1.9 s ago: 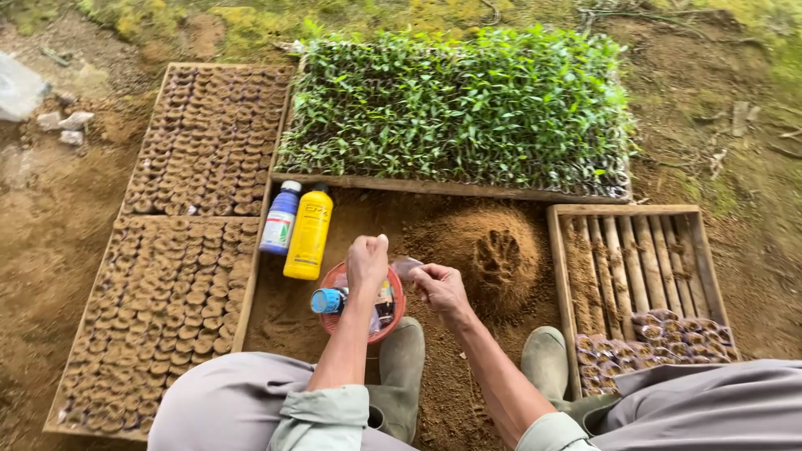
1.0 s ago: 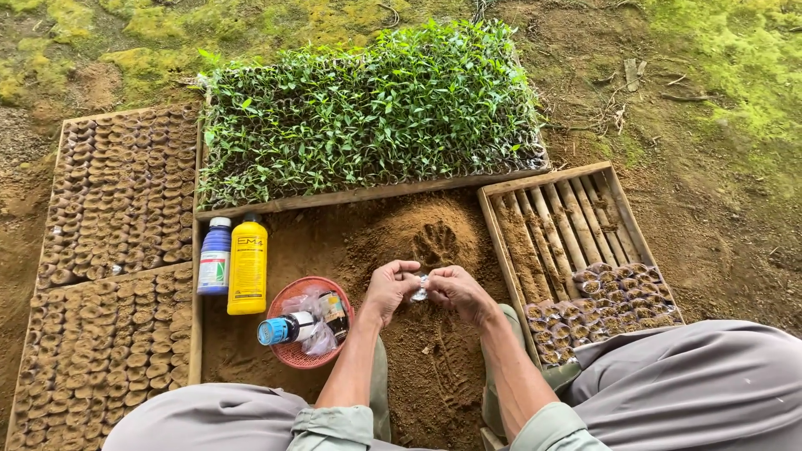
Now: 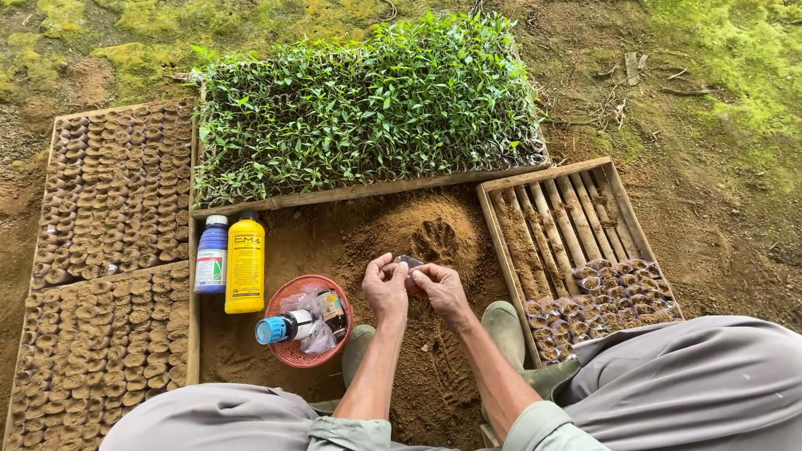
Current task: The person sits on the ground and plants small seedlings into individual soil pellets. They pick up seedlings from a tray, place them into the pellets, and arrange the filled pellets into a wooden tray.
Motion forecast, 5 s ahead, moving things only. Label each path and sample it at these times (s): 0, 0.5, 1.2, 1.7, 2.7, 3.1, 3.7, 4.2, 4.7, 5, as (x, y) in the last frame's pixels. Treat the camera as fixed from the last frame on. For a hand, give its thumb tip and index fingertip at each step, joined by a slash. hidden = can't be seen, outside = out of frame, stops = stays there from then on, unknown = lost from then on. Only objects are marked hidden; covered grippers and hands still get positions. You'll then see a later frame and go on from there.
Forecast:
small clear plastic seedling bag: (409, 266) (412, 273) (419, 264) (418, 265) (417, 270) (412, 273) (397, 264) (396, 256) (405, 251) (415, 246)
left hand: (404, 265)/(390, 255) (392, 267)/(390, 261) (421, 278)/(412, 259) (412, 275)/(406, 258) (416, 279)/(415, 278) (411, 280)/(411, 284) (395, 268)/(397, 270) (398, 264)/(398, 266) (405, 260)/(406, 262) (416, 254)/(419, 254)
right hand: (415, 272)/(409, 271) (418, 267)/(416, 274) (424, 267)/(420, 270) (423, 266)/(419, 272) (420, 272)/(421, 282) (421, 274)/(425, 283) (414, 251)/(410, 233) (411, 249)/(410, 243) (413, 252)/(410, 245) (425, 247)/(420, 240)

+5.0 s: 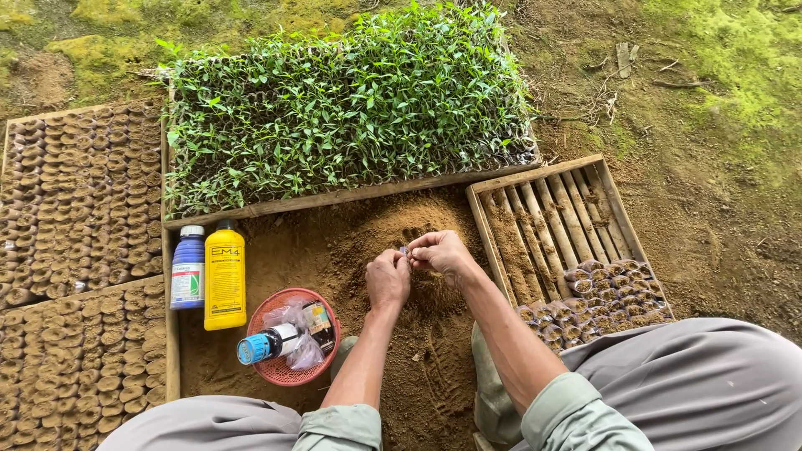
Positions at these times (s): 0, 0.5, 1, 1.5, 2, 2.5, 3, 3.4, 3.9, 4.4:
small clear plastic seedling bag: (403, 253) (414, 253) (409, 255) (409, 255) (407, 254) (411, 256) (412, 262) (409, 269) (409, 275) (402, 275)
left hand: (405, 261)/(408, 261) (413, 258)/(415, 261) (407, 260)/(409, 265) (409, 259)/(409, 264) (411, 259)/(411, 263) (411, 259)/(413, 263) (406, 262)/(408, 264) (401, 262)/(410, 261) (398, 261)/(404, 258) (387, 267)/(394, 263)
right hand: (414, 254)/(409, 247) (422, 256)/(421, 253) (417, 260)/(415, 263) (421, 245)/(420, 251) (418, 246)/(415, 249) (423, 256)/(424, 254) (418, 261)/(417, 257) (417, 265)/(415, 260) (417, 269)/(412, 263) (415, 276)/(419, 250)

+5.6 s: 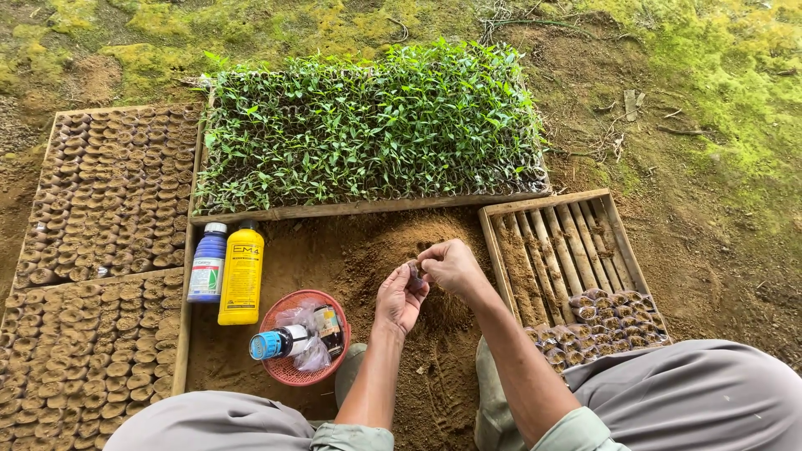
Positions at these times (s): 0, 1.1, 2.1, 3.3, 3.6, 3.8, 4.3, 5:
right hand: (427, 267)/(417, 262) (443, 274)/(437, 277) (428, 272)/(418, 268) (424, 272)/(420, 272) (427, 262)/(424, 259) (417, 273)/(421, 262) (418, 280)/(417, 284) (433, 286)/(434, 287)

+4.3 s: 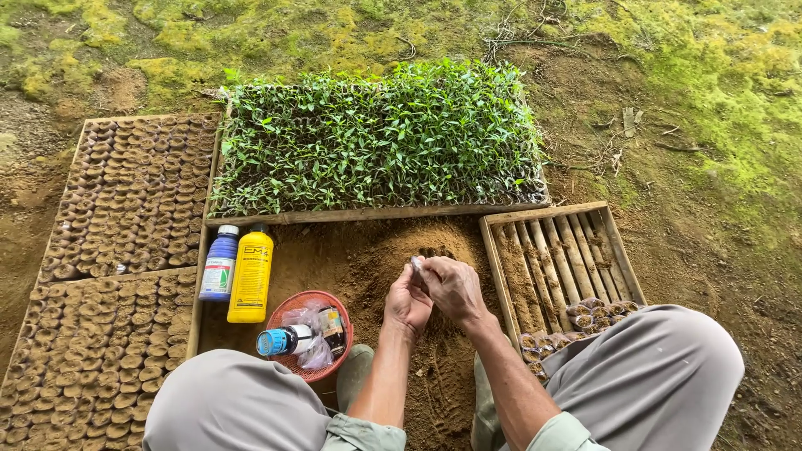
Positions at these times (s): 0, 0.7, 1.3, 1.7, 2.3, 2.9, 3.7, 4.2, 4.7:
small clear plastic seedling bag: (419, 269) (424, 277) (431, 279) (431, 280) (423, 273) (421, 271) (419, 275) stops
left hand: (403, 263)/(417, 257) (414, 268)/(418, 270) (418, 269)/(423, 272) (419, 271)/(424, 273) (410, 269)/(419, 267) (406, 265)/(413, 264) (408, 265)/(413, 265) (407, 266)/(413, 267) (400, 266)/(405, 267)
right hand: (422, 267)/(421, 271) (437, 275)/(437, 276) (444, 267)/(441, 270) (440, 273)/(437, 275) (440, 278)/(442, 265) (437, 268)/(436, 263) (428, 267)/(419, 263) (427, 256)/(415, 258) (438, 290)/(432, 275)

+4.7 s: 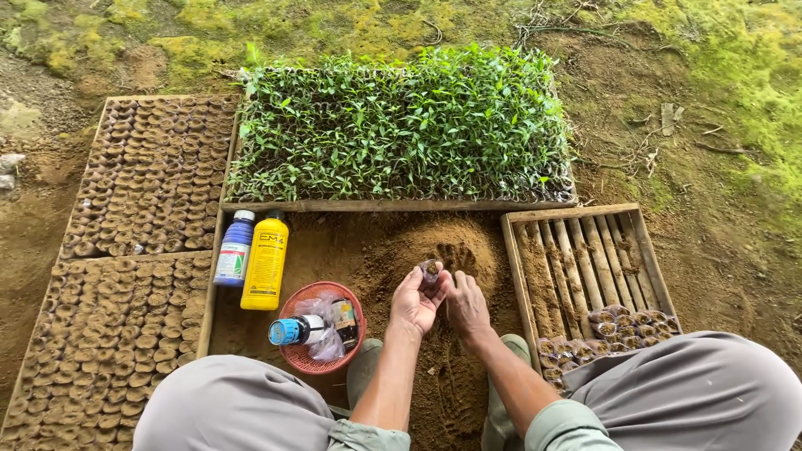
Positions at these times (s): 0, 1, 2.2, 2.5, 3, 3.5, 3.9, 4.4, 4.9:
right hand: (454, 293)/(449, 277) (446, 263)/(439, 258) (445, 273)/(441, 260) (451, 283)/(447, 280) (443, 264)/(438, 258) (439, 260)/(435, 258) (431, 266)/(430, 264) (436, 261)/(436, 258) (436, 258)/(437, 248)

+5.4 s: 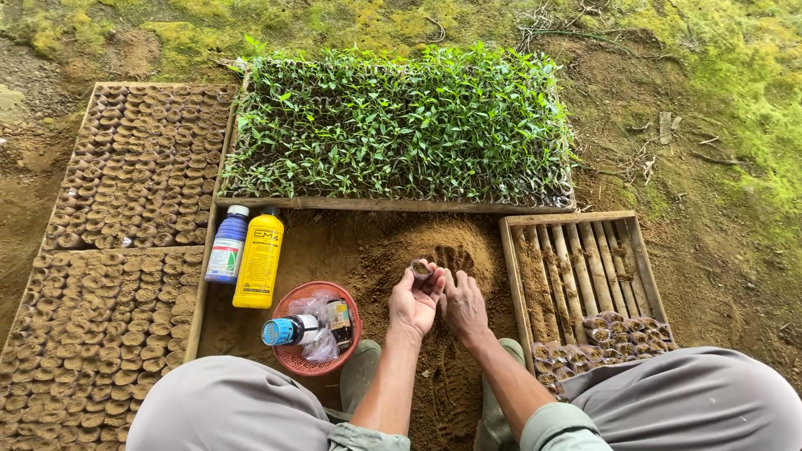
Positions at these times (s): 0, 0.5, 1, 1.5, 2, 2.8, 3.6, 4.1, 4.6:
left hand: (407, 268)/(425, 260) (407, 269)/(424, 261) (415, 267)/(429, 264) (414, 267)/(428, 265) (409, 267)/(425, 262) (416, 267)/(427, 264) (420, 262)/(432, 263) stops
right hand: (444, 295)/(447, 270) (456, 266)/(456, 259) (432, 271)/(424, 264) (440, 262)/(424, 257) (450, 290)/(454, 288) (434, 268)/(431, 262) (433, 267)/(434, 263) (434, 263)/(434, 264) (438, 257)/(442, 253)

